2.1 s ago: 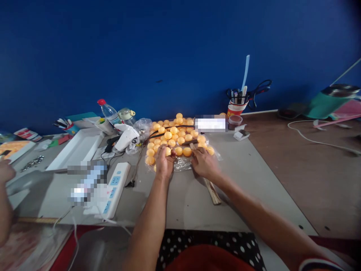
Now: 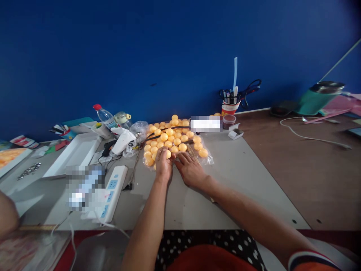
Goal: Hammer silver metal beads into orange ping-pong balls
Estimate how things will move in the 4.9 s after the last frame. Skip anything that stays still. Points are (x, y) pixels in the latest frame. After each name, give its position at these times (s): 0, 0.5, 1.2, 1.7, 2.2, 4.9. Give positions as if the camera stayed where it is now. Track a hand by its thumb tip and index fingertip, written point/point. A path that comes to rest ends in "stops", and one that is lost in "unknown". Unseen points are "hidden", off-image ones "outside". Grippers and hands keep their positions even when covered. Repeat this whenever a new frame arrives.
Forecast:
left hand: (167, 149)/(167, 150) (165, 148)/(165, 149) (172, 150)/(172, 152) (164, 150)/(166, 152) (165, 149)/(167, 151) (157, 148)/(161, 152)
right hand: (179, 167)/(174, 162) (179, 168)/(172, 161) (179, 167)/(171, 161) (179, 172)/(174, 170) (180, 167)/(176, 153) (164, 157)/(160, 152)

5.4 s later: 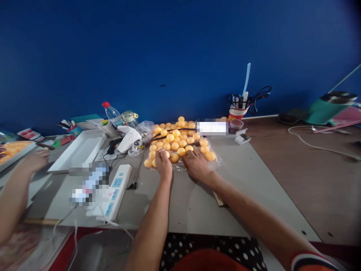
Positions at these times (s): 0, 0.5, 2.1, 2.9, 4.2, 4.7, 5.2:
left hand: (162, 149)/(166, 152) (163, 149)/(166, 154) (159, 150)/(164, 151) (169, 151)/(168, 151) (171, 150)/(170, 151) (167, 150)/(168, 151) (167, 150)/(167, 151)
right hand: (187, 160)/(183, 158) (184, 162)/(181, 160) (183, 179)/(179, 176) (182, 171)/(174, 158) (176, 169)/(175, 161) (172, 164)/(170, 158) (171, 165)/(169, 158)

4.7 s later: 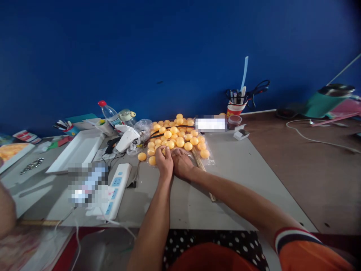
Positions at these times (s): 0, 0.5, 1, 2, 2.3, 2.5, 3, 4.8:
right hand: (171, 161)/(168, 156) (170, 162)/(168, 155) (171, 170)/(171, 161) (177, 156)/(174, 155) (177, 167)/(175, 166) (176, 170)/(175, 169) (180, 146)/(179, 149) (161, 176)/(160, 175)

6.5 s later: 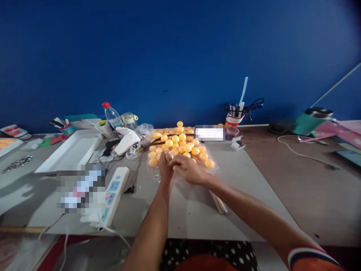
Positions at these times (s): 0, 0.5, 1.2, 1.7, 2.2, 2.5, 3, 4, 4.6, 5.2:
left hand: (169, 152)/(172, 155) (166, 152)/(167, 154) (160, 152)/(164, 153) (162, 152)/(166, 154) (162, 152)/(165, 154) (162, 152)/(165, 154) (162, 152)/(165, 153) (161, 152)/(165, 153) (163, 152)/(166, 155) (165, 152)/(168, 155)
right hand: (176, 165)/(168, 165) (178, 170)/(174, 172) (164, 166)/(162, 160) (166, 163)/(164, 158) (165, 165)/(164, 158) (169, 170)/(164, 167) (176, 179)/(174, 180) (174, 178)/(171, 177) (181, 185)/(180, 187) (183, 190)/(184, 194)

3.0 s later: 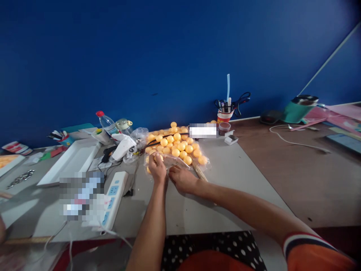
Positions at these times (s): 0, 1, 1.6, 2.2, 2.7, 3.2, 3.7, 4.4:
orange ping-pong ball: (160, 158) (159, 158) (161, 158) (162, 159) (163, 158) (164, 159) (170, 159) (167, 159)
bunch of silver metal beads: hidden hidden hidden (175, 183) (177, 184) (183, 185) stops
left hand: (156, 154)/(160, 155) (155, 154)/(159, 155) (157, 154)/(161, 156) (159, 154)/(163, 156) (160, 154)/(164, 156) (161, 154)/(164, 156) (170, 154)/(173, 154) (169, 155)/(171, 156)
right hand: (173, 178)/(171, 179) (170, 178)/(168, 178) (177, 184)/(177, 186) (180, 188)/(181, 192) (181, 191)/(181, 196) (185, 172)/(179, 174) (184, 173)/(180, 174) (183, 166)/(180, 165)

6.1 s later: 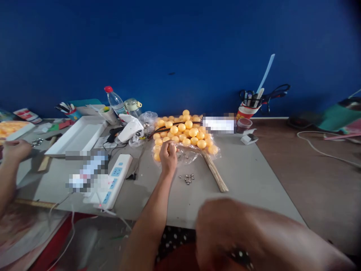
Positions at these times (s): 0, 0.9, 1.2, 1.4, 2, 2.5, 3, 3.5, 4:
orange ping-pong ball: (171, 149) (180, 150) (179, 150) (178, 149) (181, 147) (183, 145) (180, 144) stops
left hand: (173, 143)/(175, 144) (179, 141)/(183, 147) (177, 141)/(181, 145) (176, 141)/(180, 145) (180, 142)/(182, 140) (182, 146)/(182, 143) (177, 139)/(180, 144) stops
right hand: outside/(194, 266) (194, 173)/(189, 172) (182, 188)/(180, 182) (180, 180)/(181, 182) (186, 177)/(187, 175) (186, 178)/(187, 176) (186, 176)/(188, 178) (185, 176)/(188, 179) (190, 166)/(184, 157)

